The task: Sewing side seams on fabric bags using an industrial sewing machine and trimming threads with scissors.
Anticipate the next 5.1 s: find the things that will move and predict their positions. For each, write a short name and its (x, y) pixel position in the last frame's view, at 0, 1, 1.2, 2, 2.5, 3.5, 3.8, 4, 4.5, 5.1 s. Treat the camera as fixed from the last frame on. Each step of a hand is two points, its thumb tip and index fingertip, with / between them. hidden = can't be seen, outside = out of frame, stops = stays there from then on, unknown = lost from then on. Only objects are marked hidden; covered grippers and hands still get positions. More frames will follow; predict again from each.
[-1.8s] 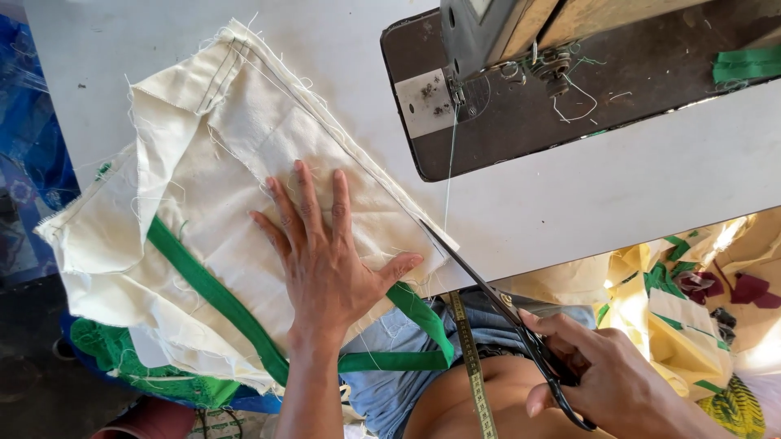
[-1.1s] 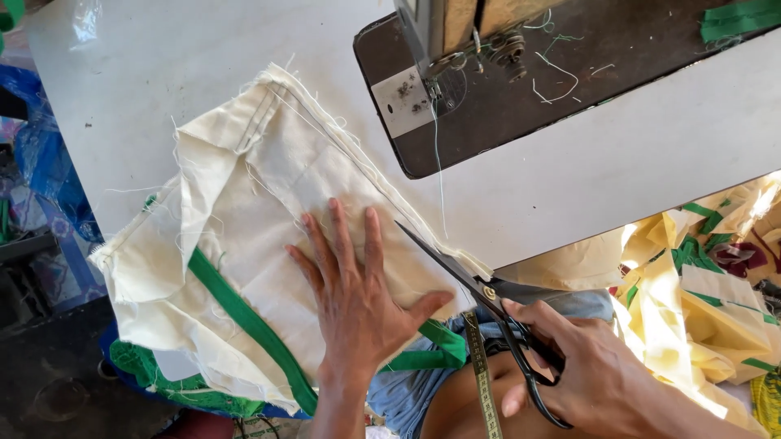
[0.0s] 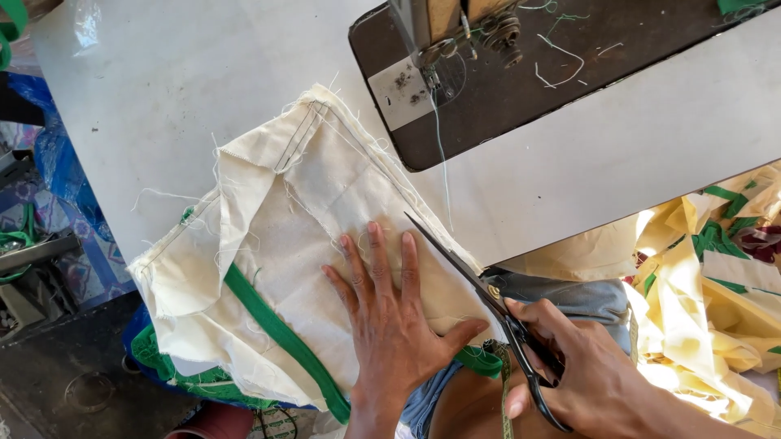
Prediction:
cream fabric bag with green handles: (307, 262) (318, 278) (320, 279) (337, 298) (338, 306) (256, 269) (236, 186) (257, 176) (253, 174) (241, 208)
large black scissors: (492, 295) (486, 284) (473, 277) (465, 268) (458, 257) (502, 268) (546, 322) (532, 297) (491, 297) (502, 315)
left hand: (490, 320)/(406, 230) (380, 206)/(348, 150) (378, 192)/(341, 138) (411, 225)/(364, 168) (420, 246)/(377, 176) (338, 226)/(267, 154) (337, 254)/(346, 139) (375, 176)/(354, 136) (355, 225)/(338, 244) (392, 243)/(367, 219)
right hand: (496, 388)/(506, 314) (529, 357)/(505, 309) (476, 383)/(490, 296) (461, 374)/(485, 290) (450, 364)/(477, 280) (517, 354)/(512, 289) (591, 356)/(587, 341) (591, 369)/(560, 329) (564, 385)/(511, 330) (546, 408)/(525, 357)

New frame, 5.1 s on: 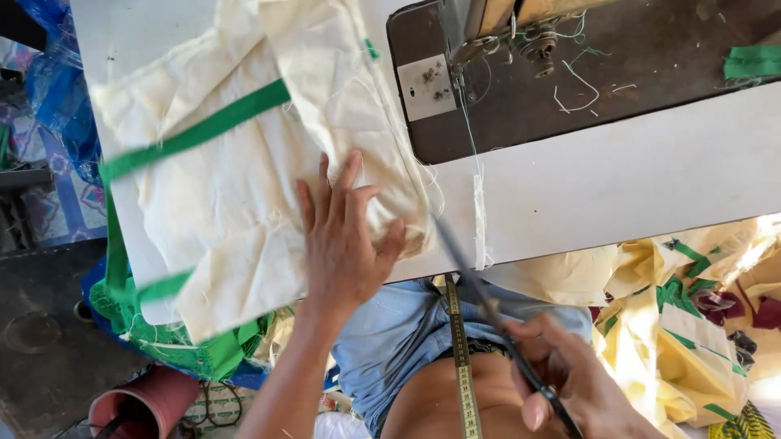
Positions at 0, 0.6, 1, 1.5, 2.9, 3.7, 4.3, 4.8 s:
cream fabric bag with green handles: (262, 159) (265, 190) (268, 188) (276, 182) (316, 214) (321, 231) (327, 233) (327, 234)
large black scissors: (491, 311) (502, 308) (516, 339) (486, 278) (472, 275) (456, 268) (457, 286) (472, 309)
left hand: (401, 224)/(380, 196) (416, 222)/(393, 186) (419, 218)/(395, 183) (423, 218)/(399, 181) (447, 296)/(422, 253) (417, 218)/(386, 158) (423, 224)/(392, 161) (425, 231)/(391, 168)
right hand: (521, 400)/(503, 356) (516, 403)/(514, 343) (514, 429)/(531, 368) (479, 366)/(507, 303) (481, 355)/(489, 299) (476, 344)/(475, 294) (459, 360)/(475, 311) (474, 381)/(486, 334)

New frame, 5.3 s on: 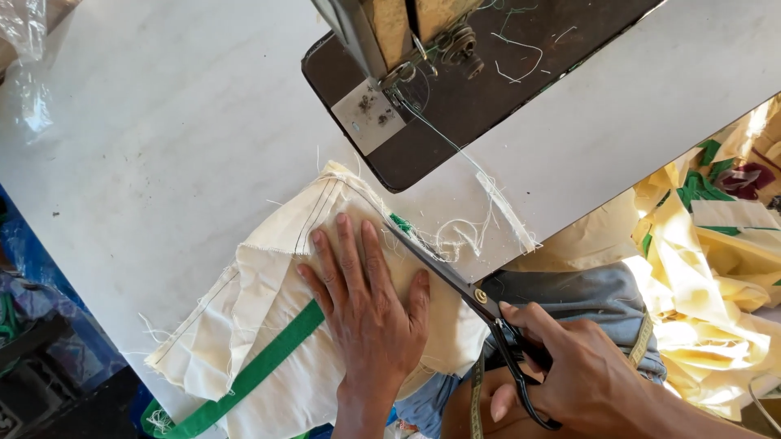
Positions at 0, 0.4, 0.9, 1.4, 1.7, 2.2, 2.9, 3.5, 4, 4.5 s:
cream fabric bag with green handles: (323, 317) (320, 331) (329, 340) (330, 340) (331, 342) (331, 355) (231, 209) (244, 187) (247, 244) (244, 247)
large black scissors: (480, 298) (468, 286) (468, 284) (492, 306) (468, 286) (465, 278) (501, 311) (503, 315) (491, 296) (499, 301)
left hand: (425, 269)/(365, 221) (433, 285)/(376, 232) (446, 302)/(391, 247) (403, 255)/(356, 204) (412, 264)/(361, 212) (422, 279)/(374, 224) (364, 252)/(368, 133) (365, 215)/(346, 212) (425, 261)/(408, 230) (431, 265)/(416, 239)
right hand: (523, 361)/(506, 313) (471, 389)/(494, 295) (470, 388)/(491, 298) (524, 375)/(514, 318) (473, 388)/(495, 301) (468, 377)/(493, 294) (535, 374)/(518, 338) (537, 347)/(512, 330) (528, 359)/(517, 307) (511, 384)/(519, 320)

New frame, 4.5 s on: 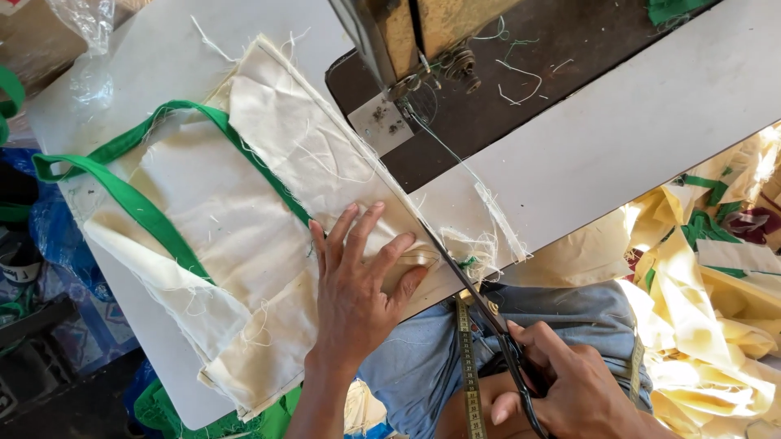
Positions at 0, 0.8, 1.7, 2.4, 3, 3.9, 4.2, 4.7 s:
cream fabric bag with green handles: (259, 232) (269, 231) (289, 263) (307, 283) (311, 274) (322, 299) (322, 306) (331, 310)
large black scissors: (491, 312) (496, 317) (480, 308) (480, 310) (474, 301) (471, 307) (479, 314) (474, 305)
left hand: (427, 266)/(415, 241) (433, 278)/(420, 248) (457, 326)/(450, 301) (468, 357)/(467, 332) (398, 216)/(370, 163) (419, 253)/(376, 197) (418, 264)/(376, 210) (421, 268)/(377, 217)
right hand: (496, 393)/(509, 333) (505, 386)/(512, 338) (494, 382)/(501, 331) (472, 394)/(494, 334) (462, 394)/(493, 321) (460, 398)/(492, 329) (495, 391)/(504, 336) (511, 369)/(501, 318)

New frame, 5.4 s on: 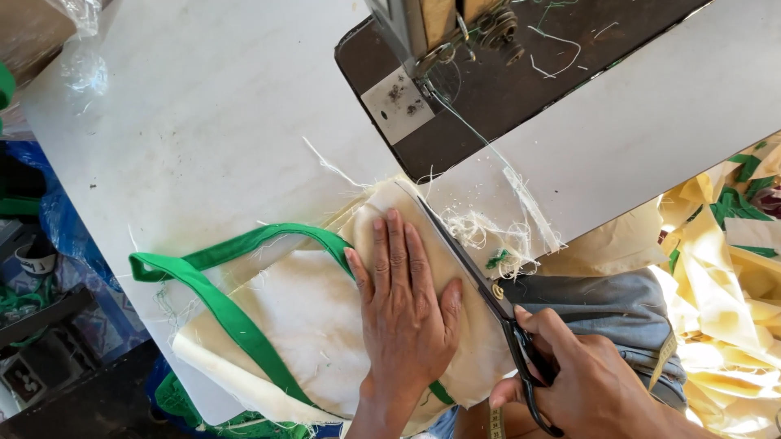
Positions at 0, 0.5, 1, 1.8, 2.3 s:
cream fabric bag with green handles: (351, 320) (359, 329) (364, 338) (269, 247) (269, 247)
large black scissors: (494, 296) (490, 289) (489, 291) (698, 139) (647, 14)
bunch of cream fabric trimmings and threads: (500, 234) (500, 234) (500, 234) (534, 218) hidden
left hand: (459, 279)/(411, 223) (471, 297)/(424, 240) (472, 311)/(427, 253) (598, 241)/(558, 149) (519, 299)/(514, 272)
right hand: (490, 395)/(520, 318) (482, 385)/(519, 315) (483, 369)/(518, 308) (682, 270)/(722, 185) (643, 123)/(669, 42)

